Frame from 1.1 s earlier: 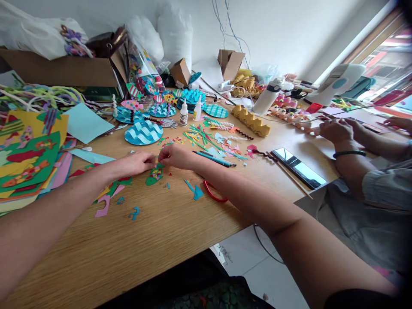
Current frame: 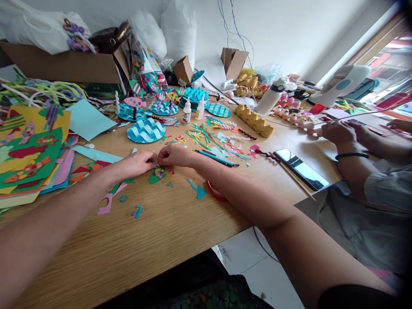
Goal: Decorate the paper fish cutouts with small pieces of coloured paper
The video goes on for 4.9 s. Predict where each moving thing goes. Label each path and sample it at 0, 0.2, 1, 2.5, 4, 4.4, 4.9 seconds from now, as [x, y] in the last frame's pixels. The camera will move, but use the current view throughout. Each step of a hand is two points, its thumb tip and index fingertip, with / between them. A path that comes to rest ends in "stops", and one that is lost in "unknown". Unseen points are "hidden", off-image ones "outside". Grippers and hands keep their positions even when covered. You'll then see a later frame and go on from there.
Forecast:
left hand: [160, 164]/[157, 167] [160, 164]/[156, 168] [156, 172]/[157, 169] stops

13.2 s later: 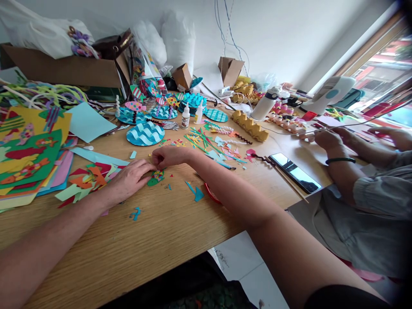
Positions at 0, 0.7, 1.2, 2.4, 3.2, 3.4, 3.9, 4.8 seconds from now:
right hand: [160, 168]/[158, 166] [159, 168]/[158, 166] [160, 168]/[158, 165] [201, 175]/[199, 180] [209, 184]/[206, 188] [204, 185]/[201, 189] [196, 181]/[194, 183] [193, 181]/[191, 183]

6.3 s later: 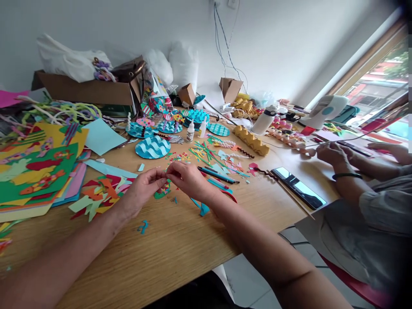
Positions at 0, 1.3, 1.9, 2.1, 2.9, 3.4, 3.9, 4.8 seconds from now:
left hand: [171, 179]/[170, 180] [169, 180]/[170, 181] [169, 183]/[169, 184] [167, 181]/[167, 182] [166, 181]/[165, 184] [167, 180]/[166, 182] [159, 182]/[161, 182] [160, 182]/[163, 186]
right hand: [169, 175]/[168, 177] [168, 181]/[169, 181] [169, 183]/[171, 183] [171, 180]/[171, 181] stops

